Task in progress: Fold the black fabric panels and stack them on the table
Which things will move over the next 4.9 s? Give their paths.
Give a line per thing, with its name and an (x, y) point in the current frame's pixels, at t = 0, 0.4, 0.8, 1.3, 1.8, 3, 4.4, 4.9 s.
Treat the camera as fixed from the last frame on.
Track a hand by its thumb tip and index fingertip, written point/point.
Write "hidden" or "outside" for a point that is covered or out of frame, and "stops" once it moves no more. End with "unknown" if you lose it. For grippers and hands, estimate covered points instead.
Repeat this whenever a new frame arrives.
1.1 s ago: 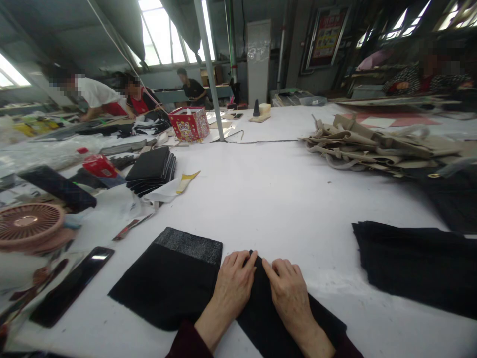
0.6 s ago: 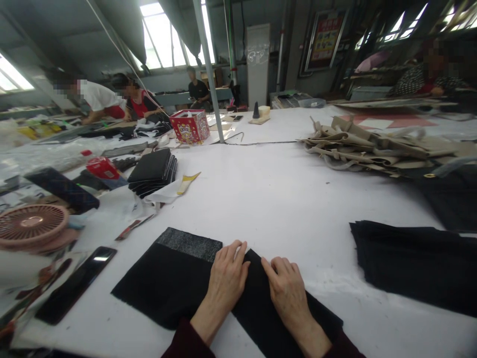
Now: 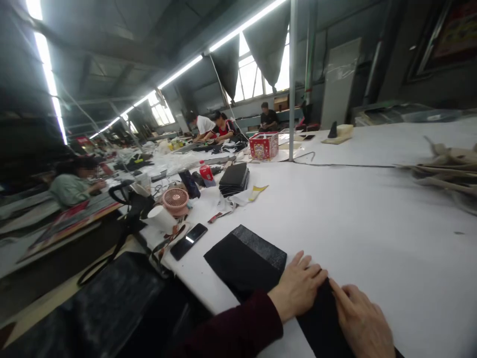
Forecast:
black fabric panel: (326, 324) (333, 334) (339, 343) (339, 355) (341, 355) outside stops
left hand: (321, 287)/(327, 277) (319, 290)/(328, 280) (320, 292)/(335, 284) (322, 297)/(343, 291) (332, 309)/(356, 304) (366, 349)/(404, 357) outside outside
right hand: (342, 300)/(331, 284) (352, 309)/(339, 292) (356, 313)/(340, 297) (366, 323)/(350, 305) (385, 345)/(365, 325) outside outside outside

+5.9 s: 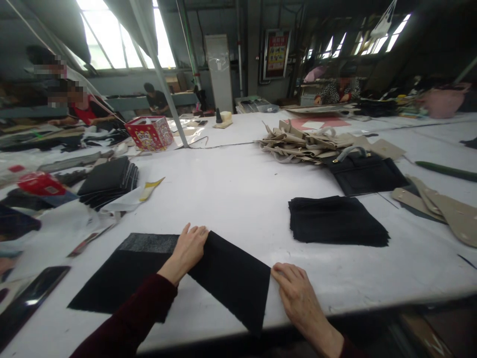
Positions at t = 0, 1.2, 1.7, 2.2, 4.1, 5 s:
black fabric panel: (230, 275) (343, 217) (305, 216) stops
black fabric panel: (128, 271) (128, 271) (128, 271) (133, 276) hidden (235, 275)
left hand: (201, 240)/(211, 233) (315, 205)/(315, 205) (254, 226)/(252, 222) (161, 268)/(163, 272) unknown
right hand: (285, 282)/(270, 273) (350, 199)/(341, 199) unknown

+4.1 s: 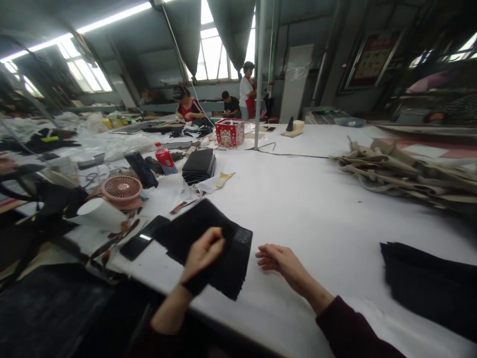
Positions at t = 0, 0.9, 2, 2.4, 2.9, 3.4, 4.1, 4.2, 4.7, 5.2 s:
black fabric panel: hidden (318, 303) (304, 284) (304, 283) (301, 282) (307, 292) (315, 302) (316, 302) (318, 302) (324, 305)
right hand: (264, 245)/(259, 253) (302, 258)/(297, 253) (303, 261)/(294, 250) (303, 261)/(294, 251) (304, 260)/(294, 252) (304, 256)/(295, 249) (318, 271)/(308, 263) (321, 273)/(310, 264) (332, 284)/(320, 274) (344, 294)/(330, 284)

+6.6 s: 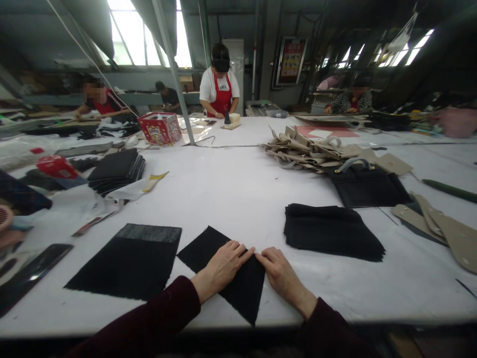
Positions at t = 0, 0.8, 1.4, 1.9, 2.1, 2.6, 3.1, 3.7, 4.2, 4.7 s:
left hand: (240, 261)/(255, 250) (236, 259)/(253, 245) (241, 261)/(257, 251) (240, 261)/(260, 253) (241, 261)/(262, 253) (240, 260)/(262, 254) (240, 262)/(265, 258) (237, 265)/(264, 259) (250, 256)/(255, 256) (260, 258)/(258, 259)
right hand: (264, 262)/(254, 257) (262, 259)/(256, 251) (262, 261)/(256, 257) (265, 264)/(259, 259) (268, 266)/(260, 263) (274, 264)/(270, 255) (270, 276)/(264, 261) (270, 272)/(267, 257) (269, 276)/(262, 272) (272, 270)/(271, 257)

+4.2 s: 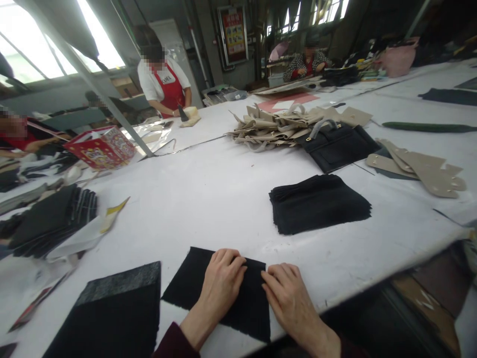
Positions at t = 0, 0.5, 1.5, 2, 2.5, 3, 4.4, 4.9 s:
left hand: (243, 266)/(248, 264) (255, 264)/(252, 267) (243, 264)/(248, 262) (242, 263)/(243, 249) (239, 254)/(245, 257) (231, 251)/(237, 243) (241, 263)/(251, 249) (241, 265)/(253, 249)
right hand: (269, 282)/(261, 281) (270, 274)/(266, 259) (248, 269)/(242, 270) (251, 262)/(246, 262) (250, 265)/(245, 266) (257, 262)/(254, 262) (261, 253)/(252, 254) (263, 255)/(255, 256)

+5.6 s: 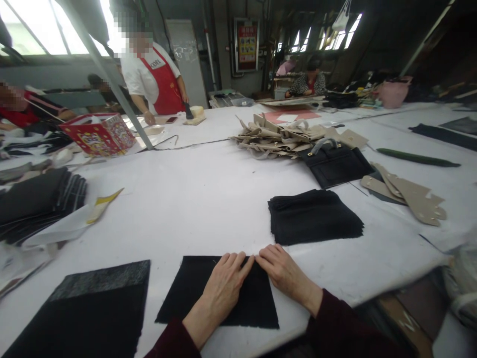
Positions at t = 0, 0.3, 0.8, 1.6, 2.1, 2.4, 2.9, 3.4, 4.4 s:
black fabric panel: (219, 290) (220, 289) (221, 290) (224, 289) (221, 289) (220, 290) (210, 289) (230, 300) (309, 219)
left hand: (237, 274)/(255, 257) (236, 274)/(257, 256) (239, 275)/(258, 258) (238, 276)/(259, 258) (237, 276)/(258, 258) (230, 283)/(252, 263) (212, 264)/(219, 252) (222, 274)/(223, 272) (285, 203)/(287, 201)
right hand: (264, 263)/(256, 263) (268, 261)/(257, 253) (267, 266)/(258, 258) (272, 264)/(261, 257) (274, 266)/(260, 254) (271, 266)/(257, 254) (281, 264)/(266, 260) (243, 270)/(236, 263) (319, 197)/(309, 193)

